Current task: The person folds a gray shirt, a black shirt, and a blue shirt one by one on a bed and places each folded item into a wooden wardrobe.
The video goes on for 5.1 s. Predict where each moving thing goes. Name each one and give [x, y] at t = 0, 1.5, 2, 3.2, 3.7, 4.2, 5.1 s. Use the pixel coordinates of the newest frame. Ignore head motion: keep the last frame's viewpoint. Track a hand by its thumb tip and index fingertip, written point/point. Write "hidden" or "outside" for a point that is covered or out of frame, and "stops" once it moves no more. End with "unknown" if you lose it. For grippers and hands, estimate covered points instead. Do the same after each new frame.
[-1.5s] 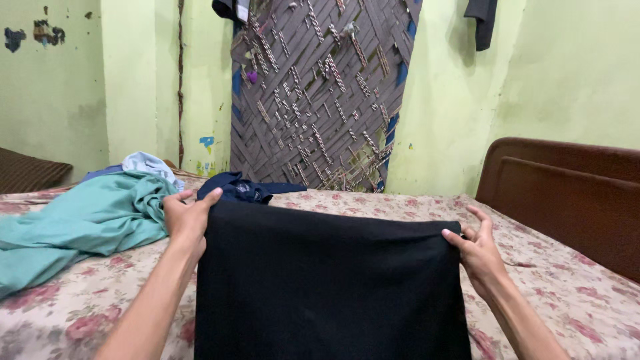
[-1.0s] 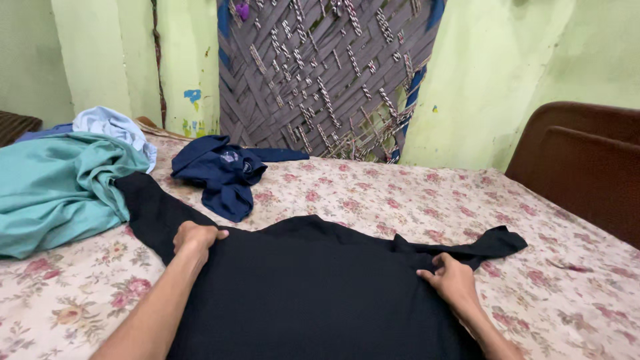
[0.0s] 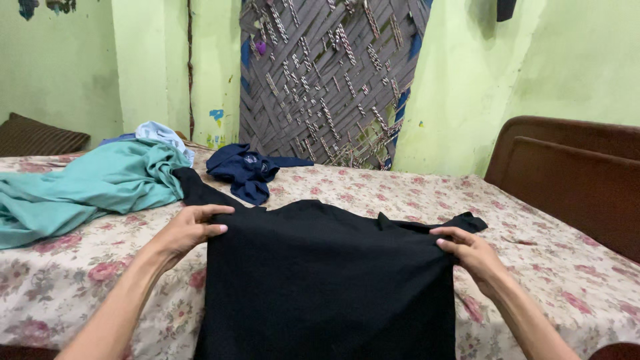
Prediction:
black button-up shirt: [328, 275] [319, 242] [316, 250] [320, 248] [318, 251] [314, 250] [322, 260]
left hand: [227, 227]/[231, 213] [256, 187]/[248, 187] [266, 249]/[256, 232] [256, 236]/[237, 226] [263, 261]/[258, 240] [266, 260]/[248, 244] [316, 233]/[306, 221]
right hand: [437, 240]/[430, 233] [408, 214]/[417, 218] [376, 263]/[387, 244] [383, 254]/[400, 241] [382, 275]/[395, 254] [361, 277]/[374, 258] [345, 239]/[356, 228]

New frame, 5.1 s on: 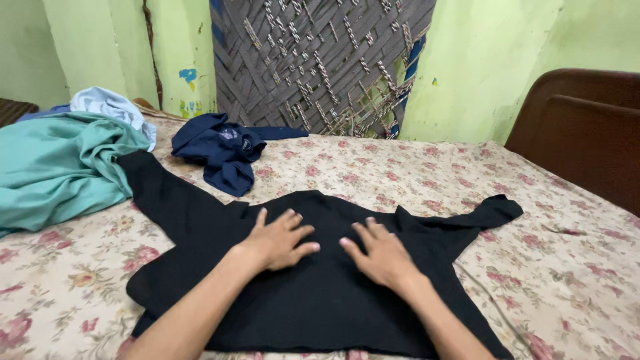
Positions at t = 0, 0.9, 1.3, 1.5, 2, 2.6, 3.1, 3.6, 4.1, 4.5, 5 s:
black button-up shirt: [318, 275] [309, 242] [296, 237] [290, 235] [314, 259] [305, 256] [304, 256] [295, 259] [305, 267] [317, 264] [306, 251]
left hand: [307, 242]/[294, 222] [419, 243]/[402, 224] [409, 218]/[382, 205] [408, 195]/[377, 192] [283, 203]/[270, 206] [216, 217]/[196, 205] [283, 260]/[279, 230] [215, 246]/[196, 236] [307, 179]/[303, 194] [345, 244]/[341, 232] [296, 223]/[281, 230]
right hand: [347, 246]/[361, 227] [511, 241]/[512, 231] [505, 208]/[513, 207] [412, 157]/[409, 164] [404, 215]/[416, 224] [397, 262]/[405, 250] [348, 235]/[355, 225] [368, 226]/[380, 221] [336, 218]/[343, 214] [395, 233]/[413, 218] [366, 246]/[367, 228]

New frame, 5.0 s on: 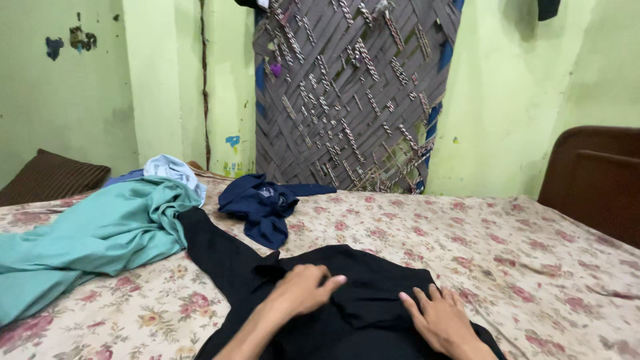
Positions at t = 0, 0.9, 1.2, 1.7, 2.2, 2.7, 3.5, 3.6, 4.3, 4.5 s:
black button-up shirt: [345, 308] [349, 314] [353, 313] [324, 310] [338, 317] [348, 316] [374, 316] [376, 315] [377, 309] [380, 312]
left hand: [337, 279]/[322, 285] [239, 248]/[230, 258] [231, 265]/[219, 269] [232, 210]/[223, 212] [324, 287]/[316, 291] [313, 316]/[301, 297] [331, 291]/[335, 278] [333, 283]/[332, 274] [338, 266]/[329, 250] [369, 303]/[348, 278]
right hand: [405, 306]/[405, 286] [253, 274]/[257, 278] [261, 270]/[270, 271] [345, 239]/[343, 254] [350, 281]/[367, 279] [451, 255]/[454, 258] [506, 287]/[516, 304] [488, 286]/[499, 318] [519, 297]/[513, 303] [564, 310]/[546, 313]

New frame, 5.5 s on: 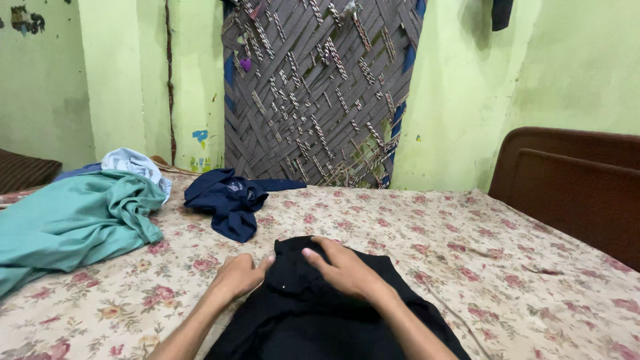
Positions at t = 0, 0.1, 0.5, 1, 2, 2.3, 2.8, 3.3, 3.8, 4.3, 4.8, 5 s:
black button-up shirt: [330, 305] [331, 306] [340, 300] [355, 302] [327, 299] [328, 308] [328, 306] [335, 298] [330, 291] [342, 290] [336, 284] [332, 280]
left hand: [272, 258]/[250, 272] [271, 272]/[242, 277] [282, 280]/[269, 274] [343, 273]/[322, 282] [336, 292]/[319, 271] [320, 349]/[308, 317] [286, 354]/[312, 325] [300, 264]/[294, 256] [304, 257]/[294, 243] [338, 272]/[330, 265] [345, 322]/[334, 277] [342, 322]/[334, 278]
right hand: [307, 252]/[315, 237] [339, 256]/[346, 255] [406, 300]/[427, 298] [393, 283]/[398, 272] [336, 308]/[339, 277] [360, 347]/[361, 317] [381, 357]/[360, 330] [378, 268]/[381, 262] [359, 254]/[360, 251] [384, 253]/[386, 267] [366, 277]/[385, 277] [347, 275]/[352, 259]

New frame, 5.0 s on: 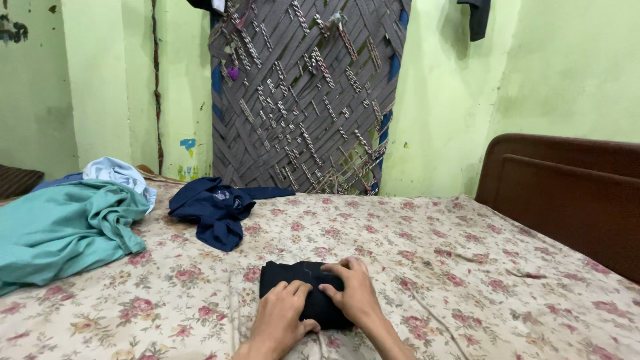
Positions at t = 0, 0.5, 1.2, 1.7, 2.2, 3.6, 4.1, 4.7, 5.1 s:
black button-up shirt: [308, 290] [312, 291] [288, 291] [293, 300] [311, 302] hidden hidden hidden hidden
left hand: [316, 332]/[309, 288] [317, 316]/[314, 289] [265, 286]/[254, 321] [270, 281]/[259, 289] [273, 274]/[277, 285] unknown
right hand: [323, 285]/[329, 269] [364, 281]/[371, 293] [314, 281]/[318, 294] [333, 289]/[336, 294] [353, 299]/[351, 299] unknown

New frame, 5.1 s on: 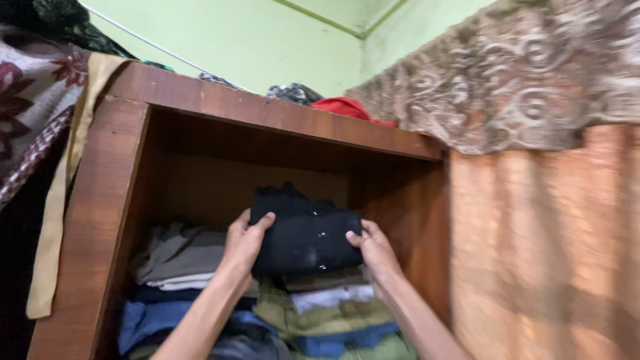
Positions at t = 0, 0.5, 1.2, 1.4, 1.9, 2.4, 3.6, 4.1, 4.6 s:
black button-up shirt: [305, 235] [233, 230] [224, 229] [229, 241] hidden hidden hidden hidden hidden
left hand: [271, 217]/[272, 211] [201, 206]/[201, 189] [245, 216]/[238, 216] [307, 260]/[299, 261] outside unknown
right hand: [347, 236]/[347, 224] [252, 224]/[257, 226] [281, 227]/[284, 230] [324, 262]/[331, 263] outside unknown

